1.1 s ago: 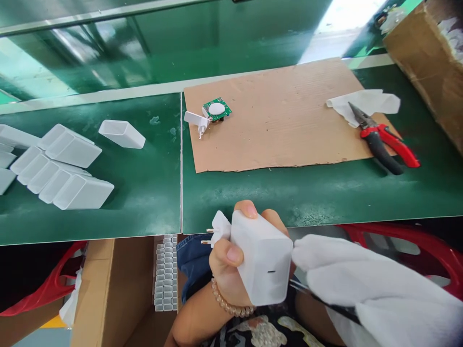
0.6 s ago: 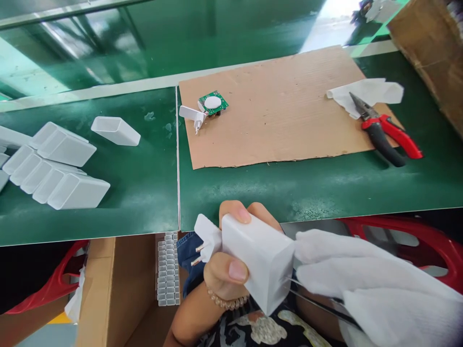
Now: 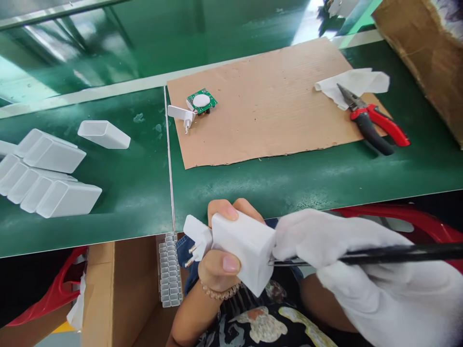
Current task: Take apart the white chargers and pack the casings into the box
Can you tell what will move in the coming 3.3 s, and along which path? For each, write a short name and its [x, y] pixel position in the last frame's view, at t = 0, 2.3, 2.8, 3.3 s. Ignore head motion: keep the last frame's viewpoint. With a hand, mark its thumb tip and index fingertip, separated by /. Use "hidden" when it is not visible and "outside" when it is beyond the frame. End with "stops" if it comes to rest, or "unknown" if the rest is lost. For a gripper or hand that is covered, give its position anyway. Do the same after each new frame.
white charger with plug cap: [241, 251] [231, 230] [231, 240] [211, 196]
left hand: [235, 264]/[230, 223] [218, 222]/[222, 201] [217, 233]/[219, 207] [205, 187]/[203, 162]

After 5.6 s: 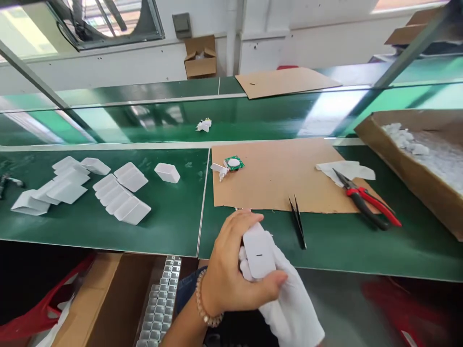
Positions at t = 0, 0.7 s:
white charger with plug cap: [258, 253] [271, 269]
left hand: [289, 287]/[262, 223] [263, 247]/[279, 239]

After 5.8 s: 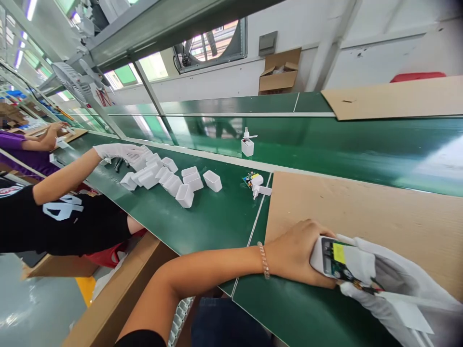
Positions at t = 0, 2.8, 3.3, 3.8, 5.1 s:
white charger casing: [320, 255] [317, 263] [316, 261] [314, 260] [317, 264]
left hand: [344, 296]/[339, 241] [319, 281]/[337, 249] [322, 284]/[338, 248] [316, 277]/[335, 253] [315, 270]/[338, 253]

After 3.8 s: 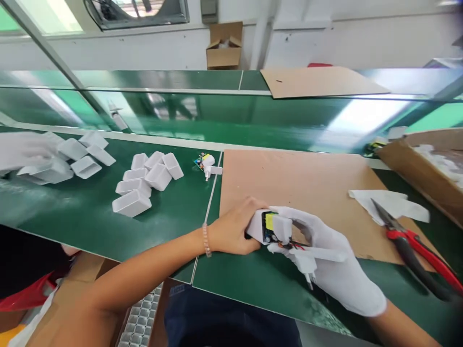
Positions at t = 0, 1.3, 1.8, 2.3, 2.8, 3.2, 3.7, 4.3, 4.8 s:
black tweezers: hidden hidden hidden hidden hidden hidden hidden [327, 271] [321, 256]
white charger casing: [256, 226] [258, 229] [255, 227] [253, 231] [251, 227] [256, 231] [265, 223] [258, 253] [258, 256]
circuit board with plug cap: [279, 230] hidden [277, 237] [269, 242] [267, 237] [268, 243] [270, 238] [256, 271] [263, 271]
left hand: [259, 239]/[270, 215] [257, 233]/[272, 215] [256, 234]/[271, 215] [261, 239]/[268, 221] [251, 232]/[255, 214] [267, 245]/[261, 213] [253, 225]/[261, 208] [240, 198]/[242, 191] [248, 275]/[282, 244]

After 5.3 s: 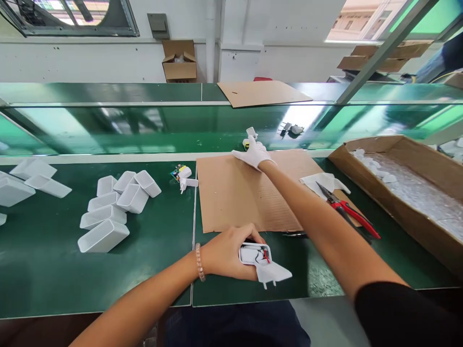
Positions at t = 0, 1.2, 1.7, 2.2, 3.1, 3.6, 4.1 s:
black tweezers: hidden [324, 237] [324, 237] [324, 237] [376, 257] [355, 269] [330, 283]
white charger casing: [254, 254] [251, 272] [255, 263] [259, 253] [266, 257] [272, 257] [275, 258]
circuit board with plug cap: [265, 263] [255, 288] [265, 271] [275, 254] [266, 245] [273, 249] [275, 251]
left hand: [268, 281]/[262, 249] [252, 323]/[265, 282] [259, 241]/[255, 223] [283, 303]/[285, 253] [269, 250]/[264, 225] [269, 268]/[275, 229] [270, 268]/[278, 237]

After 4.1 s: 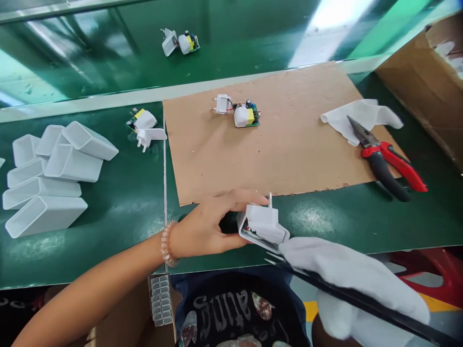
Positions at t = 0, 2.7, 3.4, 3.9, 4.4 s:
black tweezers: [351, 297] hidden [416, 283] [320, 254] [285, 245]
white charger casing: [262, 233] [274, 231] [227, 185] [196, 66] [152, 55]
circuit board with plug cap: [263, 224] [257, 236] [205, 167] [165, 37] [141, 31]
left hand: [255, 242]/[270, 206] [257, 240]/[265, 218] [217, 170]/[228, 167] [192, 66]/[165, 24] [153, 74]/[110, 13]

